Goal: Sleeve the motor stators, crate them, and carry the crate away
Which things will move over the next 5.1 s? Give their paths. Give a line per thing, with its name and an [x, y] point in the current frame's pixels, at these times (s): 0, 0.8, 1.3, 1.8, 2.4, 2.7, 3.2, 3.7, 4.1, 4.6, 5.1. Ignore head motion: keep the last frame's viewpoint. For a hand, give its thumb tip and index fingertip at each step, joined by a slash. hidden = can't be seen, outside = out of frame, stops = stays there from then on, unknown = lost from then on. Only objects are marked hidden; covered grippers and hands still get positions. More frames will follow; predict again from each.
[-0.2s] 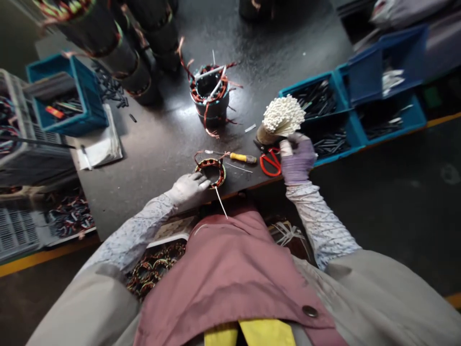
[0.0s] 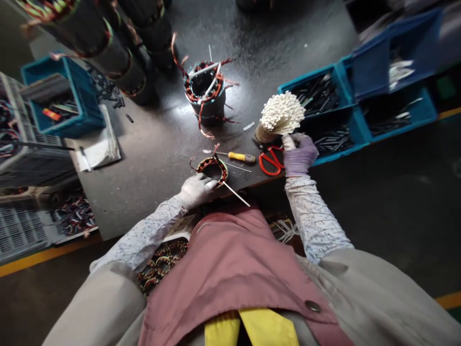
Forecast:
thin white insulating sleeve: [237, 195] [247, 178] [246, 173] [247, 174] [249, 175] [249, 175] [248, 176] [249, 176] [248, 176] [240, 182] [244, 169]
thin white insulating sleeve: hidden hidden [225, 199] [217, 179] [221, 191] [222, 190] [222, 191] [224, 190] [222, 199] [224, 202] [231, 196]

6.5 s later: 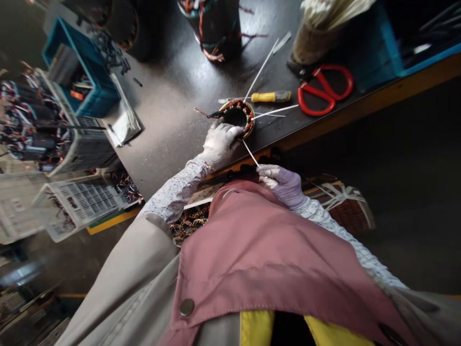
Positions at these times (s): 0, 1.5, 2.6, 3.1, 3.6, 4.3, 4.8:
copper-wound motor stator with lead wires: [236, 119] [238, 124] [239, 124] [239, 125] [233, 130] stops
thin white insulating sleeve: [261, 69] [270, 76] [275, 83] [272, 87] [253, 82] [255, 82] [256, 87]
thin white insulating sleeve: [277, 111] [286, 118] [283, 129] [282, 128] [276, 118] [277, 119] [274, 116]
thin white insulating sleeve: [251, 154] [249, 146] [255, 150] [258, 152] [260, 150] [265, 104] [270, 59]
red-handled scissors: [322, 86] [322, 86] [322, 86] [318, 92] [286, 167] [263, 164] [269, 153]
left hand: [238, 142]/[242, 132] [242, 140]/[247, 139] [241, 145]/[245, 143] [238, 151]/[241, 135] [240, 151]/[241, 140] stops
right hand: [261, 177]/[258, 176] [242, 148]/[246, 149] unknown

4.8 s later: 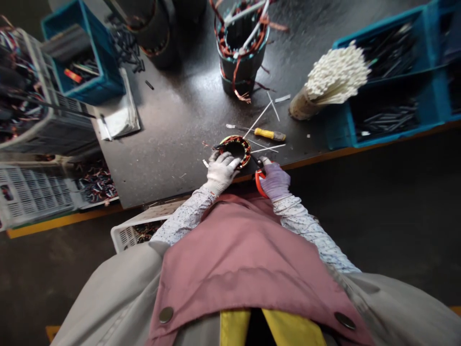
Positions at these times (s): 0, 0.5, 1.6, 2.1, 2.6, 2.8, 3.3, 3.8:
copper-wound motor stator with lead wires: [234, 153] [234, 154] [219, 152] [219, 152] [219, 152] [219, 152] [219, 154] [202, 157]
thin white insulating sleeve: [257, 121] [260, 122] [247, 112] stops
thin white insulating sleeve: [269, 148] [277, 121] stops
red-handled scissors: [260, 177] [267, 179] [295, 133] [303, 138] stops
black smartphone: hidden hidden hidden hidden [314, 130] [247, 164] [237, 148] [223, 127]
left hand: [238, 171]/[239, 160] [237, 172]/[239, 162] [211, 152]/[214, 140] [196, 157]/[186, 146] [298, 171]/[284, 149] [244, 195]/[250, 184] [206, 197]/[214, 189] [220, 185]/[220, 162]
right hand: [260, 173]/[262, 159] [263, 172]/[265, 161] [299, 143]/[300, 132] unknown

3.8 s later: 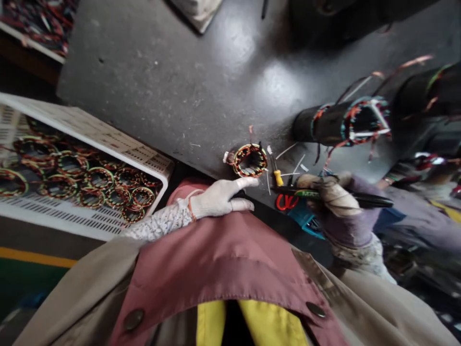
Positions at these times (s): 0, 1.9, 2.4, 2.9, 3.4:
white plastic crate of stators: [76, 173] [76, 173] [88, 183] [108, 183] [76, 168]
copper-wound stator with steel core: hidden [68, 181] [77, 166] [80, 163] [41, 150]
left hand: [251, 206]/[259, 183] [78, 186]/[73, 179] [40, 182]/[29, 170] [102, 225]/[103, 225] [75, 216]/[73, 216]
right hand: [316, 179]/[319, 189] [161, 196]/[164, 188] [140, 165]/[146, 156] [159, 168]/[165, 165] [134, 154]/[134, 149]

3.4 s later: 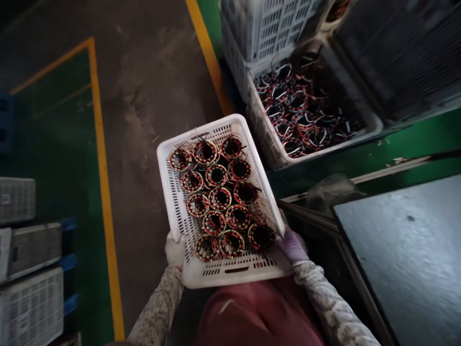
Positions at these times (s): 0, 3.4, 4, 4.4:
white plastic crate of stators: [220, 202] [97, 51] [73, 19] outside
copper-wound stator with steel core: [217, 176] [68, 51] [57, 15] outside
dark metal trolley: hidden [118, 86] [104, 57] [94, 35]
left hand: [182, 234]/[178, 230] [91, 85]/[85, 86] [72, 57]/[67, 56] [69, 51]/[66, 52]

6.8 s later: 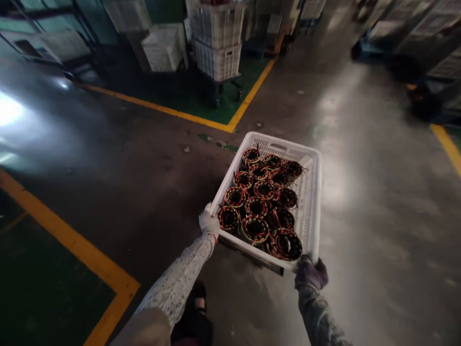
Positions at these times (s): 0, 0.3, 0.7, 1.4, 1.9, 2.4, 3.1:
white plastic crate of stators: [265, 202] [267, 175] [268, 141] [279, 102] [290, 79] [300, 61] [309, 51]
copper-wound stator with steel core: [261, 173] [262, 152] [269, 119] [281, 86] [292, 67] [303, 51] [311, 41]
dark metal trolley: [251, 257] [254, 221] [253, 165] [266, 117] [278, 92] [289, 72] [301, 58]
right hand: [301, 260]/[305, 259] [296, 216]/[301, 220] [286, 165]/[288, 168] [291, 117]/[295, 123] [299, 92]/[302, 97] [308, 67]/[310, 72] [316, 57]/[318, 62]

